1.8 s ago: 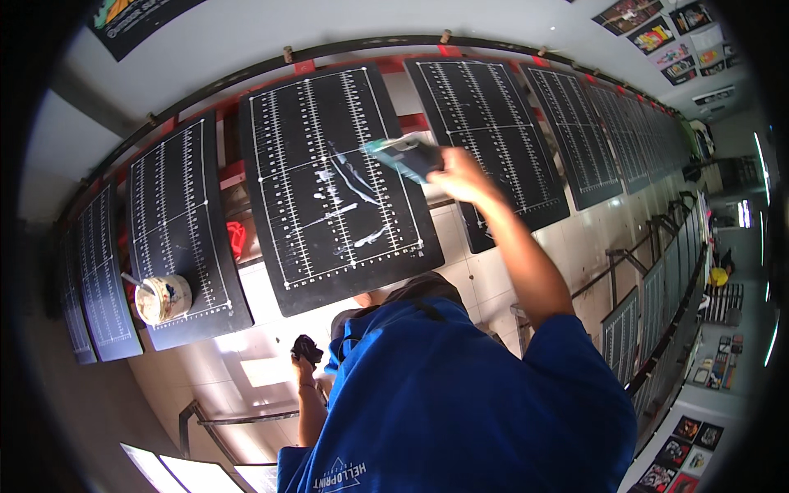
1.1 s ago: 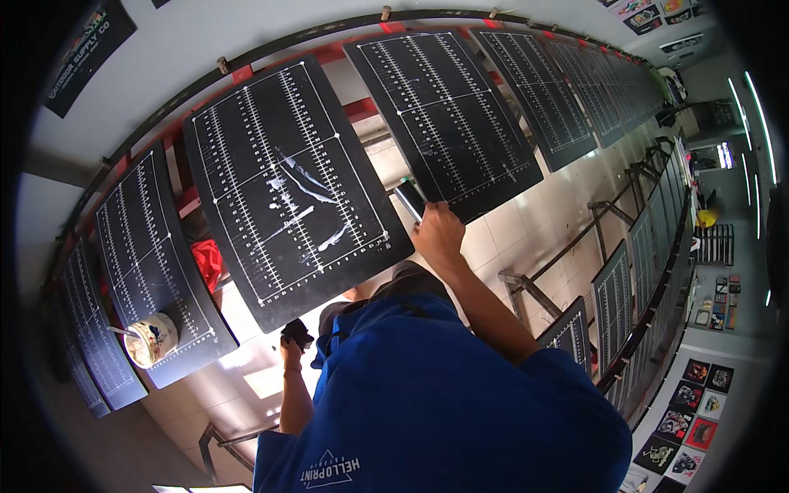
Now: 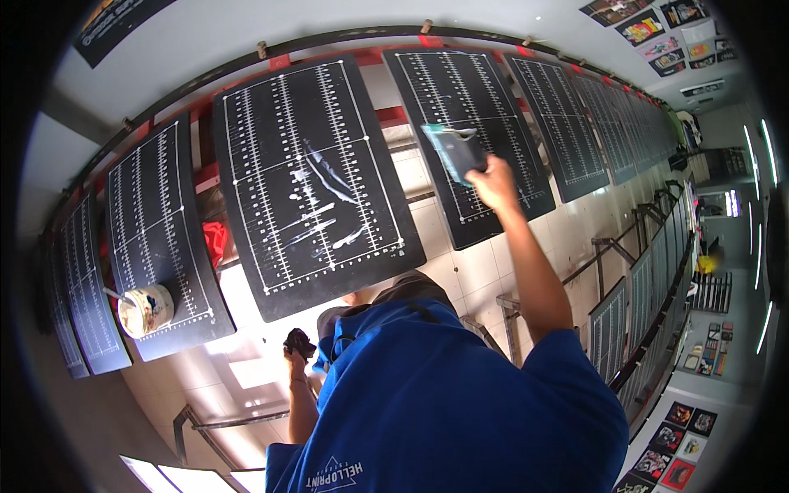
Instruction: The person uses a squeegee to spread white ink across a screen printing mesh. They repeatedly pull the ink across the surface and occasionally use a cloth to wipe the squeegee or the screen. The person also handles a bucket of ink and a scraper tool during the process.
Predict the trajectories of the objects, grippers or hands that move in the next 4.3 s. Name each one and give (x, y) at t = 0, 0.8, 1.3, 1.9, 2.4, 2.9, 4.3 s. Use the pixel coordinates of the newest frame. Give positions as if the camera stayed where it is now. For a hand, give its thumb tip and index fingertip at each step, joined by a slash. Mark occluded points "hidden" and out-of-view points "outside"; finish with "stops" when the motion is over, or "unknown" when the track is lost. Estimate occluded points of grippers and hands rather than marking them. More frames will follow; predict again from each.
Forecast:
black squeegee with green blade: (456, 153) (423, 214) (319, 137) (506, 90) (419, 46) (487, 196) (489, 90)
dark gray cloth: (300, 344) (298, 331) (302, 376) (319, 346) (385, 379) (403, 342) (431, 344)
left hand: (293, 346)/(290, 340) (292, 331)/(289, 326) (295, 376)/(291, 373) (323, 346)/(312, 348) (383, 378)/(385, 380) (405, 345)/(408, 346) (433, 346)/(433, 350)
right hand: (467, 173)/(467, 159) (429, 233)/(436, 216) (343, 143)/(332, 124) (514, 94)/(516, 89) (438, 63)/(438, 62) (511, 192)/(494, 179) (504, 101)/(496, 85)

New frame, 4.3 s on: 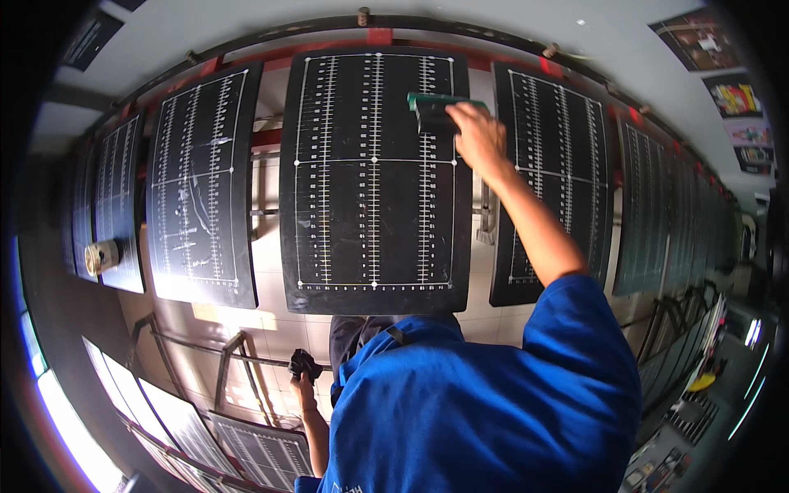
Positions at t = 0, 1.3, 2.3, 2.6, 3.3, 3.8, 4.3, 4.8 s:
black squeegee with green blade: (438, 113) (309, 189) (321, 258) (341, 226) (457, 243) (491, 226) (528, 209) (604, 248)
dark gray cloth: (304, 365) (259, 336) (286, 332) (252, 272) (288, 243) (346, 305) (476, 306) (435, 167)
left hand: (303, 368)/(306, 370) (256, 338)/(261, 341) (288, 341)/(287, 340) (273, 265)/(266, 265) (294, 244)/(289, 246) (329, 300)/(331, 302) (475, 309)/(469, 313) (480, 162)/(474, 160)
right hand: (462, 133)/(452, 107) (337, 212)/(323, 185) (359, 254)/(334, 249) (379, 243)/(366, 224) (475, 280)/(478, 259) (514, 253)/(508, 232) (543, 235)/(536, 217) (605, 275)/(607, 253)

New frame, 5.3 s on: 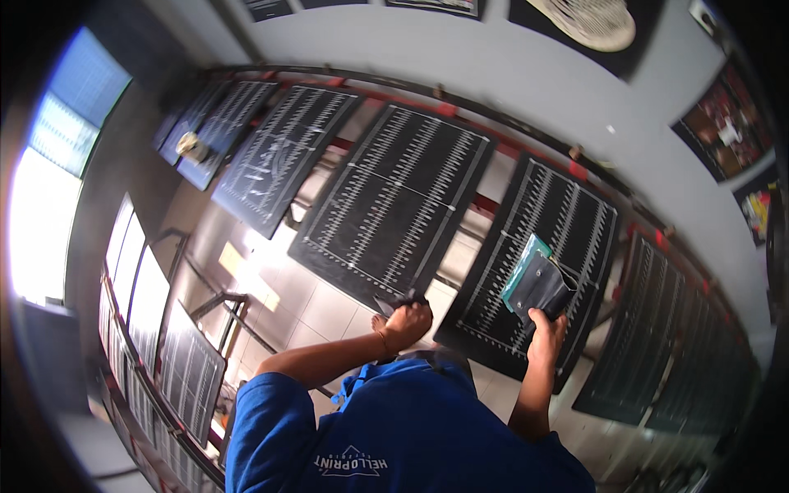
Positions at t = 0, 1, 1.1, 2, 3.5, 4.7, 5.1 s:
black squeegee with green blade: (536, 282) (266, 261) (284, 278) (336, 237) (352, 233) (313, 277) (211, 257)
dark gray cloth: (407, 304) (305, 334) (306, 337) (318, 287) (363, 262) (327, 318) (274, 301)
left hand: (418, 322)/(417, 321) (296, 326)/(303, 330) (297, 327)/(305, 331) (313, 296)/(314, 295) (366, 270)/(364, 267) (324, 318)/(318, 328) (271, 297)/(267, 302)
right hand: (534, 310)/(541, 296) (270, 272)/(273, 265) (288, 285)/(291, 280) (338, 243)/(340, 239) (353, 238)/(355, 229) (313, 280)/(317, 278) (216, 260)/(218, 256)

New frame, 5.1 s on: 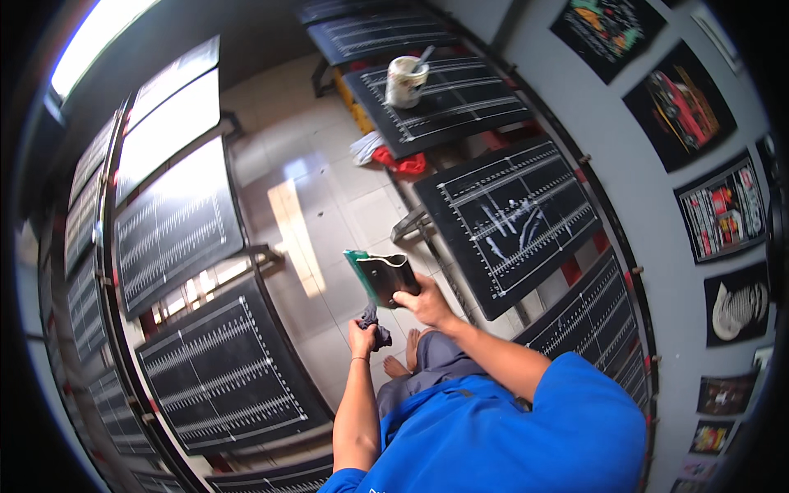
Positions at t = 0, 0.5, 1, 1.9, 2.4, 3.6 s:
black squeegee with green blade: (383, 277) (562, 214) (471, 182) (552, 172) (557, 215) (560, 202)
dark gray cloth: (374, 329) (300, 290) (321, 202) (289, 181) (285, 205) (302, 189)
left hand: (374, 325)/(359, 323) (300, 280)/(294, 280) (322, 192)/(315, 189) (291, 173)/(287, 169) (287, 198)/(282, 195) (306, 183)/(301, 179)
right hand: (398, 293)/(397, 284) (561, 227)/(570, 226) (468, 200)/(476, 198) (551, 189)/(557, 178) (549, 230)/(560, 219) (551, 219)/(562, 205)

